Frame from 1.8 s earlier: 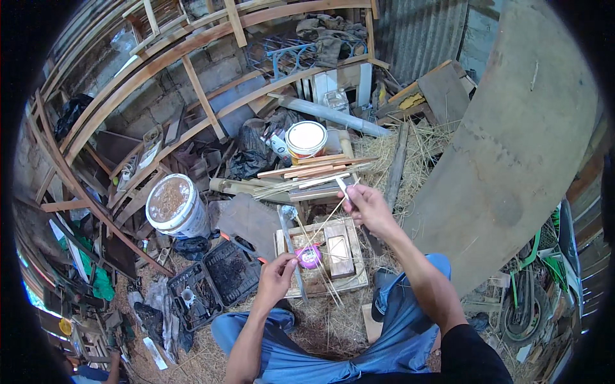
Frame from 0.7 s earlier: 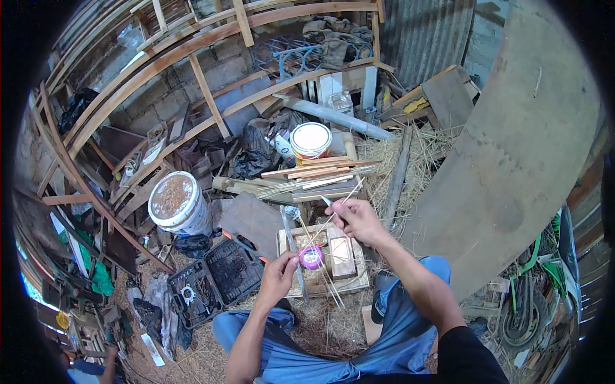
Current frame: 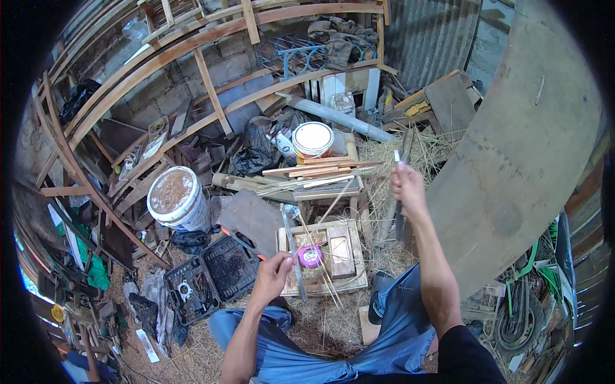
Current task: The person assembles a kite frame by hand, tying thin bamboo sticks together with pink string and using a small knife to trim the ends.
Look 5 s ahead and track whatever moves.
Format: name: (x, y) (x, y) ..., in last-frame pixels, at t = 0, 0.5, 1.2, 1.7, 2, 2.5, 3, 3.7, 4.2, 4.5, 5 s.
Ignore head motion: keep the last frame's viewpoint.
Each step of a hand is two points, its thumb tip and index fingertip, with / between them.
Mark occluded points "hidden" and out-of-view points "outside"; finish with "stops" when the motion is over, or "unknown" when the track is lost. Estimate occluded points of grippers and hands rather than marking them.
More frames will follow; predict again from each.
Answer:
thin bamboo stick: (324, 218) (331, 223) (331, 224) (319, 234) (312, 248) (311, 251) (302, 236) (303, 235) (313, 237) (303, 233) (316, 239)
small knife with dark handle: (399, 187) (377, 200) (369, 202) (339, 232) (340, 239) (373, 214) (349, 223) (385, 197) (349, 214) (373, 205) (341, 221)
left hand: (292, 258)/(294, 260) (297, 258)/(299, 260) (302, 257)/(304, 258) (304, 257)/(306, 257) (306, 259)/(304, 254) (303, 260)/(301, 254) (294, 248)/(293, 246) (289, 253)/(288, 250) (296, 252)/(295, 250) (290, 251)/(290, 249) (298, 254)/(299, 253)
right hand: (393, 164)/(385, 175) (366, 180)/(359, 179) (357, 187)/(356, 191) (328, 222)/(319, 225) (328, 224)/(321, 233) (358, 196)/(353, 204) (343, 207)/(333, 211) (377, 176)/(368, 182) (339, 201)/(332, 211) (363, 186)/(353, 185) (333, 210)/(326, 220)

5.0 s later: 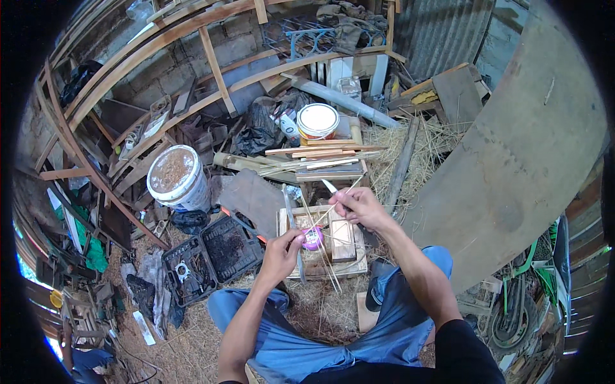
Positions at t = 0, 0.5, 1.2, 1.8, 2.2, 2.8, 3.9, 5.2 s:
thin bamboo stick: (319, 221) (319, 213) (319, 228) (316, 216) (315, 214) (315, 213) (323, 221) (304, 213)
small knife with dark handle: (346, 204) (335, 222) (366, 198) (333, 221) (368, 197) (370, 196) (395, 181) (367, 209)
left hand: (300, 235)/(302, 234) (297, 234)/(299, 234) (305, 241)/(307, 244) (300, 236)/(301, 240) (297, 235)/(300, 239) (300, 237)/(304, 241) (300, 239)/(303, 247) (277, 213)/(275, 207)
right hand: (339, 191)/(331, 201) (326, 206)/(320, 206) (356, 180)/(351, 188) (323, 206)/(316, 214) (359, 183)/(350, 181) (359, 182)/(351, 181) (382, 161)/(378, 163) (350, 204)/(348, 200)

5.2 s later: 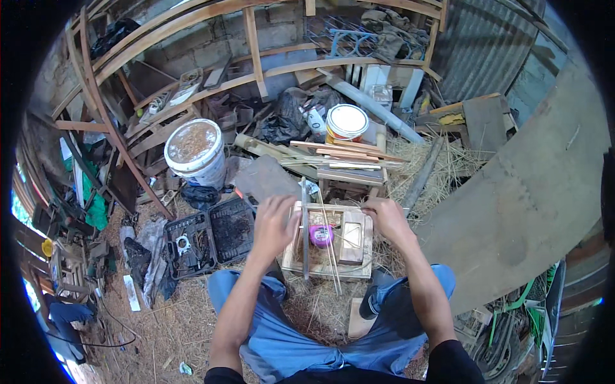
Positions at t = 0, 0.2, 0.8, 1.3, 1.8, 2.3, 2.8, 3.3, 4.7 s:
thin bamboo stick: (322, 209) (331, 206) (373, 184) (373, 192) (360, 192) (367, 195) (373, 193) (325, 179) (366, 202)
small knife with dark handle: (383, 217) (385, 208) (373, 208) (368, 209) (366, 210) (390, 208) (369, 215) (413, 197) (398, 198)
left hand: (296, 204)/(296, 198) (298, 216)/(298, 211) (321, 227)/(324, 227) (320, 232)/(322, 236) (316, 227)/(320, 230) (313, 231)/(316, 235) (315, 234)/(317, 238) (294, 221)/(297, 224) (301, 231)/(302, 230)
right hand: (367, 209)/(367, 205) (373, 201)/(370, 196) (365, 190)/(352, 193) (361, 196)/(351, 204) (364, 194)/(353, 195) (380, 184)/(368, 191) (366, 192)/(356, 202) (415, 173)/(401, 178) (394, 180)/(387, 188)

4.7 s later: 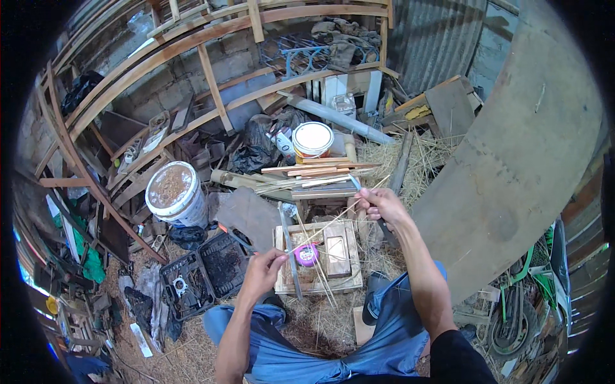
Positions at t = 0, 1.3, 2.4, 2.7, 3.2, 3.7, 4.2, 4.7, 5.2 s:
thin bamboo stick: (339, 215) (284, 214) (343, 202) (345, 207) (283, 194) (352, 181) (327, 214) (322, 208) (326, 221)
small knife with dark handle: (371, 204) (404, 190) (320, 235) (345, 213) (399, 194) (327, 230) (374, 210) (335, 233) (374, 204)
left hand: (283, 254)/(284, 253) (252, 244)/(255, 246) (292, 243)/(293, 240) (289, 246)/(287, 244) (260, 238)/(261, 239) (296, 227)/(299, 225) (266, 248)/(266, 245) (285, 239)/(287, 238) (265, 252)/(268, 252)
right hand: (362, 188)/(358, 197) (400, 172)/(394, 180) (313, 220)/(306, 228) (340, 198)/(333, 208) (391, 172)/(383, 182) (314, 208)/(304, 214) (367, 184)/(356, 193) (335, 212)/(328, 211) (372, 179)/(362, 190)

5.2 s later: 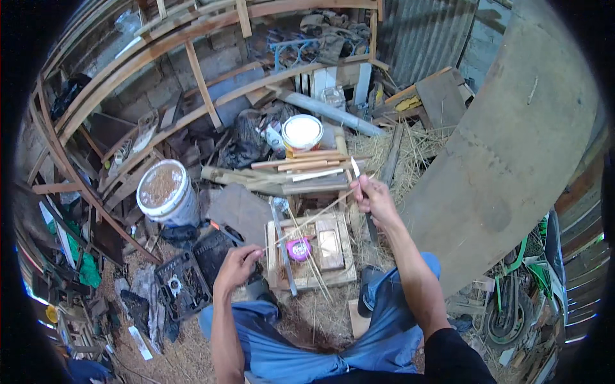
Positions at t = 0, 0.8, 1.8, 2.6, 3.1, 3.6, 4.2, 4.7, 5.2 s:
thin bamboo stick: (317, 215) (305, 206) (289, 218) (274, 245) (263, 241) (262, 245) (325, 207) (345, 185) (338, 210)
small knife with dark handle: (365, 197) (354, 199) (376, 197) (339, 220) (334, 219) (372, 199) (371, 196) (323, 218) (381, 188)
left hand: (257, 248)/(259, 248) (245, 241)/(245, 240) (280, 234)/(282, 234) (291, 237)/(292, 234) (272, 233)/(270, 231) (278, 240)/(277, 237) (278, 239)/(277, 237) (294, 239)/(294, 237) (272, 254)/(272, 252)
right hand: (362, 172)/(353, 183) (356, 172)/(342, 170) (372, 171)/(359, 175) (335, 194)/(327, 205) (329, 202)/(319, 195) (371, 178)/(361, 183) (372, 173)/(361, 177) (318, 206)/(311, 216) (378, 169)/(370, 178)

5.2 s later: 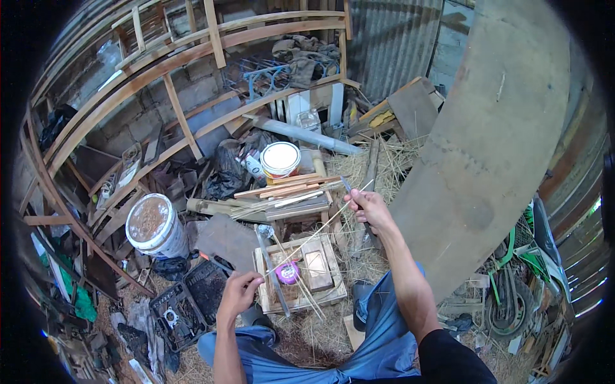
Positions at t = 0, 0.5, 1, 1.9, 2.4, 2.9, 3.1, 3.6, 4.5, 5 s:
thin bamboo stick: (319, 231) (263, 227) (296, 239) (283, 250) (238, 260) (259, 256) (275, 257) (261, 260) (256, 261) (289, 255)
small knife with dark handle: (358, 205) (367, 208) (317, 231) (308, 247) (315, 239) (340, 216) (306, 264) (334, 238) (344, 219) (301, 265)
left hand: (261, 279)/(261, 278) (248, 261)/(250, 263) (271, 260)/(275, 255) (278, 246)/(279, 244) (257, 255)/(254, 250) (256, 259)/(256, 257) (270, 260)/(270, 256) (259, 262)/(259, 257) (248, 265)/(249, 264) (276, 269)/(277, 268)
right hand: (354, 188)/(347, 197) (363, 188)/(354, 193) (312, 219)/(305, 229) (293, 249)/(294, 244) (304, 243)/(304, 242) (332, 206)/(325, 210) (297, 241)/(289, 244) (326, 212)/(318, 220) (345, 194)/(333, 204) (289, 247)/(281, 253)

